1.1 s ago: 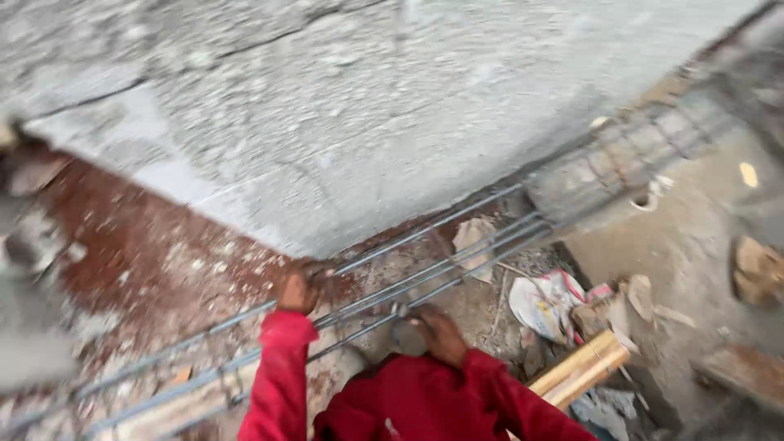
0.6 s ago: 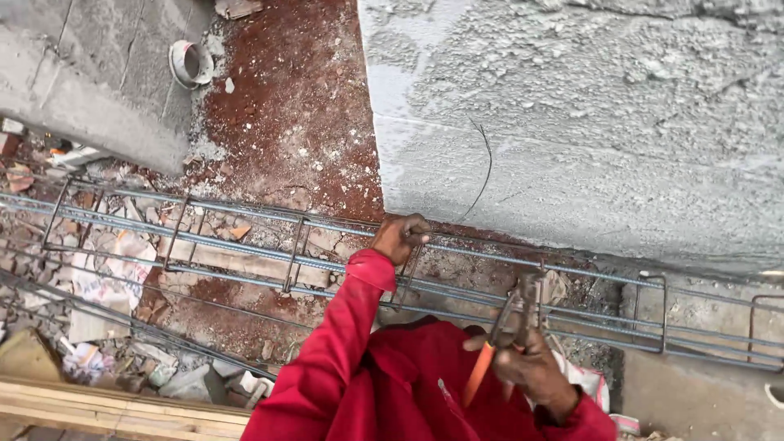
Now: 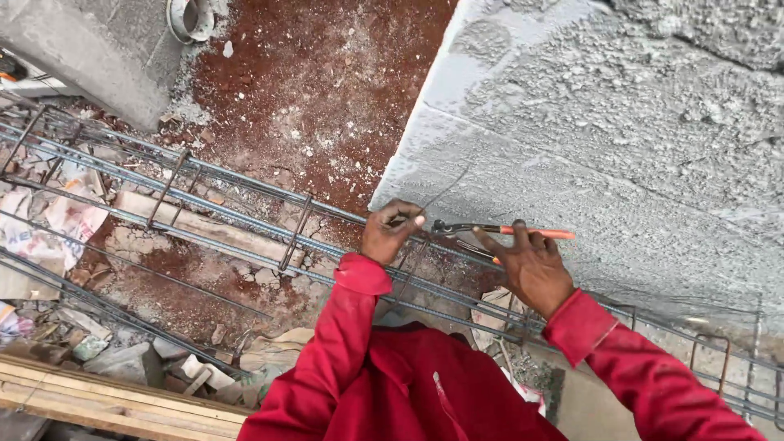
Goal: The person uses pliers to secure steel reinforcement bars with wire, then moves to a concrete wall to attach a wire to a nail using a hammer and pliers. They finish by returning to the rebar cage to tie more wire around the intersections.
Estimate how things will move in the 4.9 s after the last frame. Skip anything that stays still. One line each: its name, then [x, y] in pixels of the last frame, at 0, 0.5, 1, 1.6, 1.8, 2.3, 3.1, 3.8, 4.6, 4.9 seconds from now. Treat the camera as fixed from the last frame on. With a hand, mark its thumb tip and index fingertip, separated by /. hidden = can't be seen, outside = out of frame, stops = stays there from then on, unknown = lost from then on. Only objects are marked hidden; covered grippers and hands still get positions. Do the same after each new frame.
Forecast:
orange-handled pliers: [490, 235] [483, 225] [461, 236] [494, 233] [491, 244] [485, 233] [489, 207] [491, 228] [509, 255] [499, 312]
thin dark tie wire: [446, 191] [499, 184] [521, 189] [555, 197] [552, 220] [544, 208] hidden hidden hidden hidden
left hand: [422, 221]/[422, 215] [442, 238]/[445, 229] [448, 251]/[442, 216] [487, 254]/[495, 236] [491, 258]/[496, 235] [468, 261]/[471, 237] [497, 224]/[497, 201] [500, 250]/[495, 238] [474, 282]/[474, 248] [463, 303]/[460, 276]
right hand: [491, 271]/[480, 227] [494, 237]/[456, 225] [468, 248]/[485, 238] [506, 219]/[514, 201] [524, 212]/[517, 215] [494, 193]/[486, 189] [513, 175]/[516, 178] [509, 216]/[542, 209] [515, 260]/[540, 280] [495, 348]/[492, 357]

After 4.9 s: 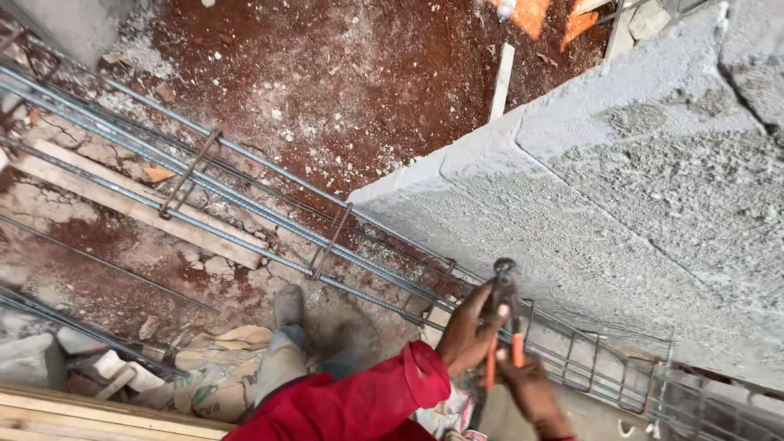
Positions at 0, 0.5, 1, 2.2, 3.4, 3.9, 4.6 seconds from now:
orange-handled pliers: [505, 321] [475, 354] [560, 377] [490, 356] [488, 342] [490, 348] [496, 353]
left hand: [501, 312]/[497, 283] [476, 377]/[493, 371] [417, 330]/[415, 319] [425, 331]/[422, 319] [391, 303]/[391, 301] [413, 318]/[414, 312] [414, 321]/[415, 309]
right hand: [499, 356]/[493, 363] [473, 366]/[465, 369] [573, 395]/[576, 360] [437, 336]/[448, 323] [431, 320]/[446, 310] [434, 325]/[459, 316] [439, 331]/[460, 314]

